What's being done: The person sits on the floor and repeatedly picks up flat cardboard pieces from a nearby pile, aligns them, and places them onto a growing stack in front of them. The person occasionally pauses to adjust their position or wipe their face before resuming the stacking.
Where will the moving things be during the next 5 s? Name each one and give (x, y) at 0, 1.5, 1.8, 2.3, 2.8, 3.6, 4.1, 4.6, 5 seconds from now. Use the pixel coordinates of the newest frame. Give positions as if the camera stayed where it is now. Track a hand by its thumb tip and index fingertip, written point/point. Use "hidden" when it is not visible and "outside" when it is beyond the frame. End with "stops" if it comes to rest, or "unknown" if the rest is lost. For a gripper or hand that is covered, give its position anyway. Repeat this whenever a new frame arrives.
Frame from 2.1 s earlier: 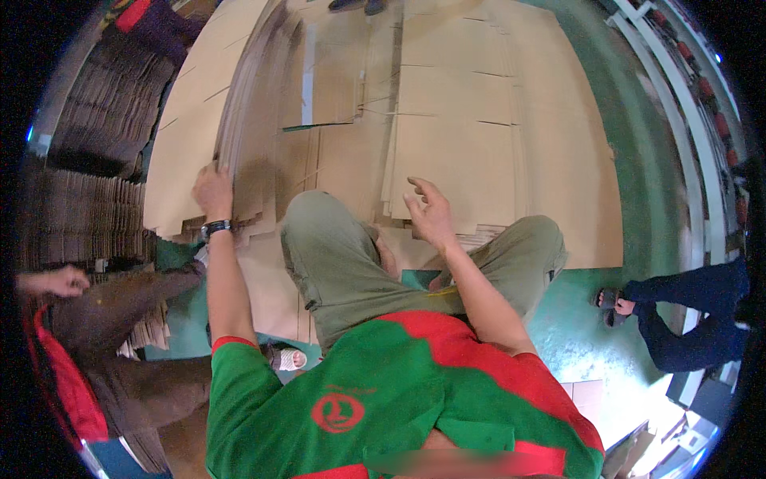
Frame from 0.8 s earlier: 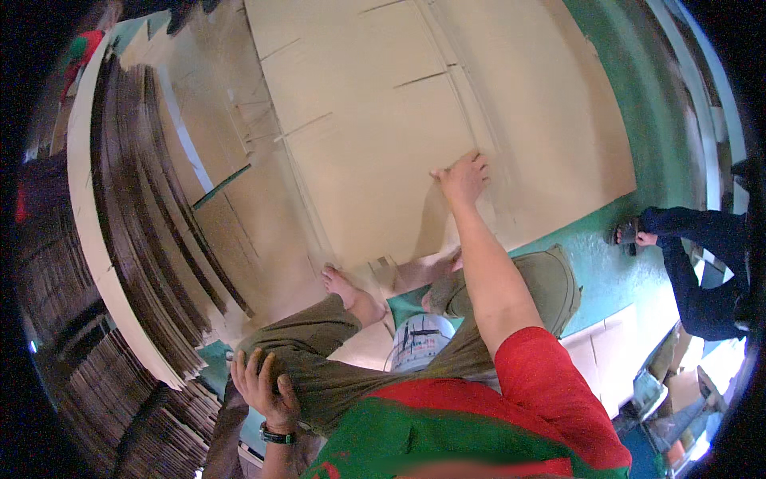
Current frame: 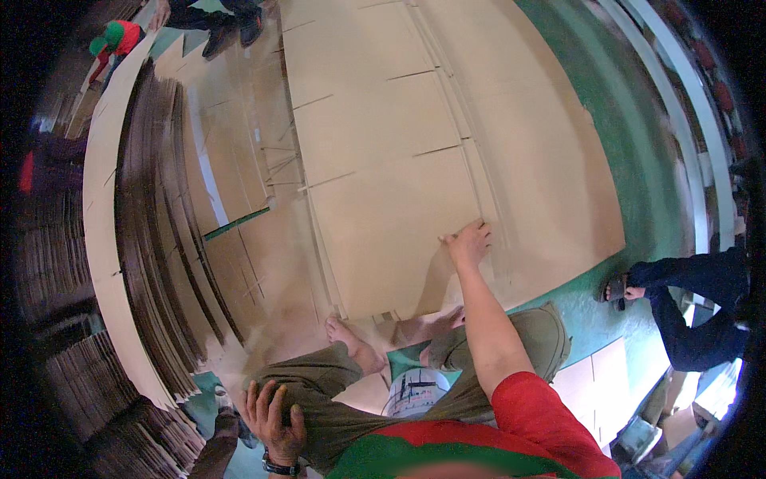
slotted flat cardboard sheet: (381, 162) (459, 378) stops
slotted flat cardboard sheet: (102, 216) (121, 298) (124, 271) (296, 208) (385, 176) (390, 188) (396, 188) (576, 201) (666, 392)
slotted flat cardboard sheet: hidden hidden (110, 267) (110, 267) (110, 267) (106, 232) (147, 217) (199, 184) (231, 135)
left hand: (293, 405)/(281, 391) (189, 368)/(183, 369) (204, 404)/(192, 398) (168, 388)/(154, 389) (176, 371)/(163, 367) (161, 405)/(150, 394) (162, 408)/(151, 397) (201, 343)/(189, 340) (228, 263)/(216, 251)
right hand: (447, 238)/(483, 223) (249, 316)/(253, 293) (176, 333)/(182, 325) (411, 230)/(407, 220) (476, 215)/(478, 204) (484, 214)/(490, 201) (482, 207)/(487, 204) (697, 140)/(699, 139) unknown

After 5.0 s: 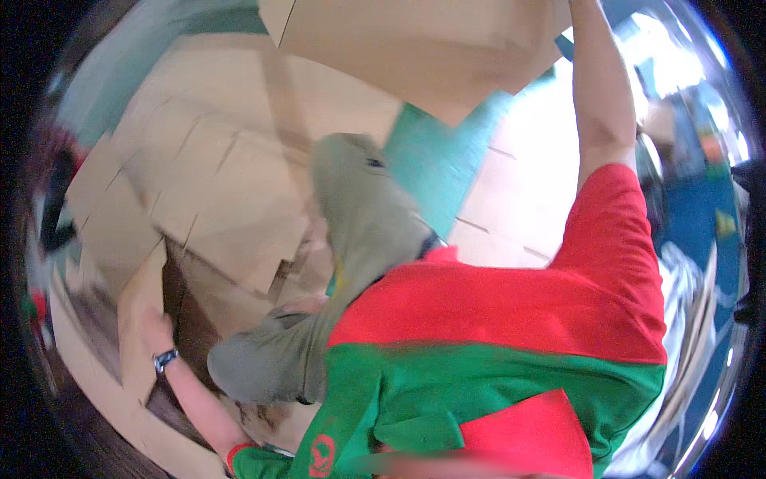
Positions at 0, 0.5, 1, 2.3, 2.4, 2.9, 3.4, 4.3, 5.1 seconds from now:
slotted flat cardboard sheet: (419, 42) (475, 171) (570, 267) (486, 179) stops
slotted flat cardboard sheet: (126, 257) (122, 260) (130, 278) (205, 205) (205, 201) (201, 197) (266, 111) (533, 234) (543, 252)
left hand: (161, 311)/(150, 308) (170, 321)/(167, 319) (172, 318)/(170, 317) (285, 163)/(286, 166) (287, 159)/(289, 162) (267, 163)/(261, 161) (197, 210)/(180, 202) (195, 267)/(191, 274) (203, 280)/(199, 286)
right hand: outside (631, 221)/(630, 220) (666, 338)/(671, 342) (348, 167)/(348, 142) (346, 169)/(348, 141) (237, 119)/(254, 128) outside (632, 318)/(633, 317) (600, 393)/(599, 398)

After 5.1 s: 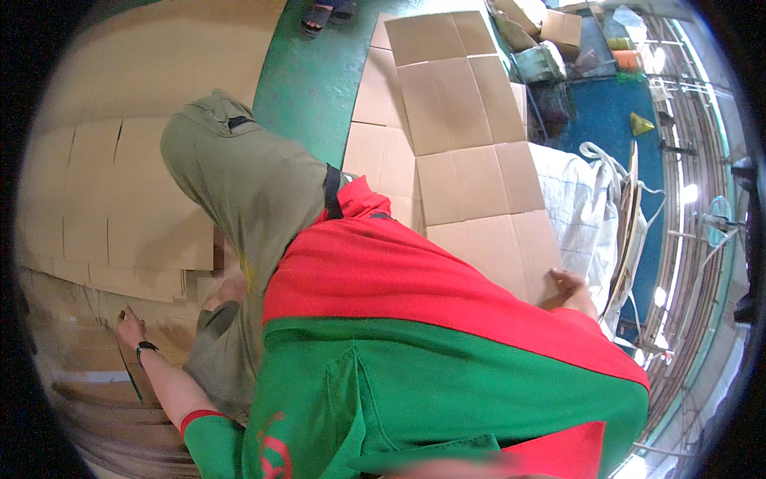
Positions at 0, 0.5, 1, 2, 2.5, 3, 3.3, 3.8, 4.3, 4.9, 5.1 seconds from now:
slotted flat cardboard sheet: (467, 162) (358, 170) stops
slotted flat cardboard sheet: outside outside outside (100, 402) (78, 175) (189, 55) (192, 15) (248, 9) (508, 83) (478, 147) (458, 132)
left hand: (126, 304)/(126, 312) (104, 337)/(95, 334) (220, 470)/(224, 478) (84, 269)/(90, 270) (56, 277)/(69, 265) (125, 142)/(133, 132) (141, 116)/(142, 109) (139, 97)/(141, 86) (104, 139)/(104, 137) (101, 272)/(103, 270) (87, 283)/(86, 275)
right hand: (544, 282)/(544, 287) (455, 182)/(459, 181) (237, 69)/(235, 60) (134, 310)/(119, 292) outside (565, 19)/(553, 2) (586, 65)/(573, 45) outside (604, 105)/(599, 108) (560, 190)/(556, 196) (527, 199)/(530, 200)

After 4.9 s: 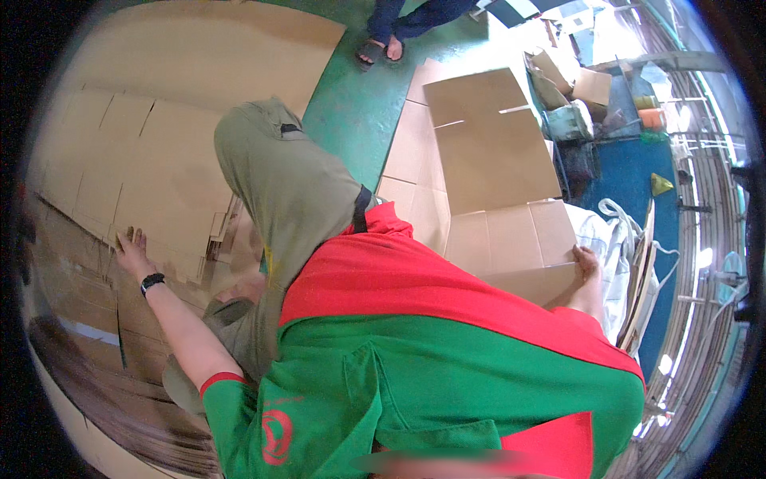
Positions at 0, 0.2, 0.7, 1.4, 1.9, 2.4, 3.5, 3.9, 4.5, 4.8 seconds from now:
slotted flat cardboard sheet: (500, 192) (483, 176) (427, 133) stops
slotted flat cardboard sheet: hidden hidden hidden hidden hidden (79, 317) (174, 146) (168, 142) (158, 133) (216, 55)
left hand: (120, 231)/(122, 231) (104, 233)/(105, 228) (132, 429)/(130, 443) (157, 445)/(151, 452) (137, 443)/(137, 443) (146, 293)/(133, 292) (197, 239)/(199, 247) (207, 240)/(205, 247) (211, 228)/(211, 235) (218, 169)/(217, 173)
right hand: (575, 243)/(571, 249) (542, 251)/(545, 253) (450, 119)/(455, 114) (232, 133)/(225, 115) (236, 151)/(223, 128) (55, 231)/(68, 222) (209, 64)/(214, 67) (211, 66)/(214, 67) (220, 56)/(220, 56) outside

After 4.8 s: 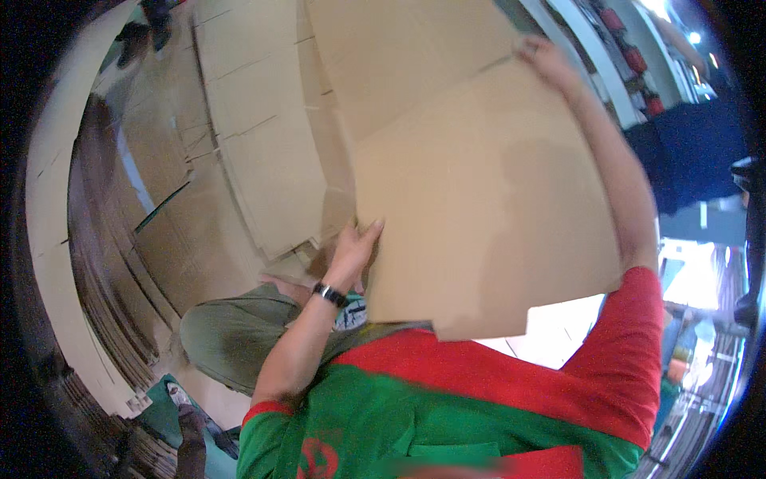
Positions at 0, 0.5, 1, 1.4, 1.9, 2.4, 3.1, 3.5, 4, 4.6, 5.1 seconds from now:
slotted flat cardboard sheet: (461, 138) (598, 310) (556, 360) (536, 363) (560, 298) stops
slotted flat cardboard sheet: (50, 239) (50, 239) (50, 239) (50, 239) (50, 239) (118, 203) (270, 112) (294, 111) (292, 120) (293, 121) (302, 122)
left hand: (381, 223)/(369, 216) (513, 218)/(498, 190) (410, 162)/(402, 140) (272, 184)/(268, 171) (186, 242)/(171, 231) (137, 344)/(128, 352) (208, 321)/(194, 306) (167, 398)/(158, 390) (226, 428)/(219, 423) (153, 398)/(142, 402) (120, 369)/(109, 375)
right hand: (515, 51)/(520, 48) (704, 251)/(704, 251) (567, 398)/(564, 399) (518, 445)/(514, 446) (512, 353)/(514, 352) (368, 183)/(364, 159) (346, 151)/(345, 148) (383, 138)/(392, 132) (391, 155)/(392, 150) (382, 167)/(387, 163) (323, 219)/(315, 202)

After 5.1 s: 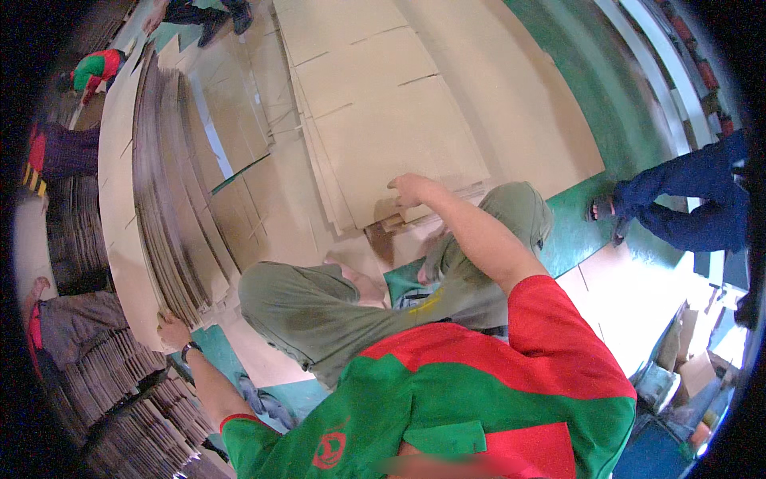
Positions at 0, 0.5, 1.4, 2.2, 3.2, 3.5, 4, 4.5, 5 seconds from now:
slotted flat cardboard sheet: (383, 108) (385, 119) (348, 111) (348, 111) hidden hidden hidden hidden hidden
slotted flat cardboard sheet: (117, 204) (118, 202) (179, 204) (335, 91) (332, 110) stops
left hand: (169, 308)/(156, 312) (152, 323)/(166, 334) (272, 256)/(280, 252) outside outside outside outside outside outside
right hand: (396, 203)/(390, 186) (395, 221)/(395, 205) (341, 238)/(332, 223) (463, 137)/(455, 133) outside outside outside outside (441, 276)/(423, 256)

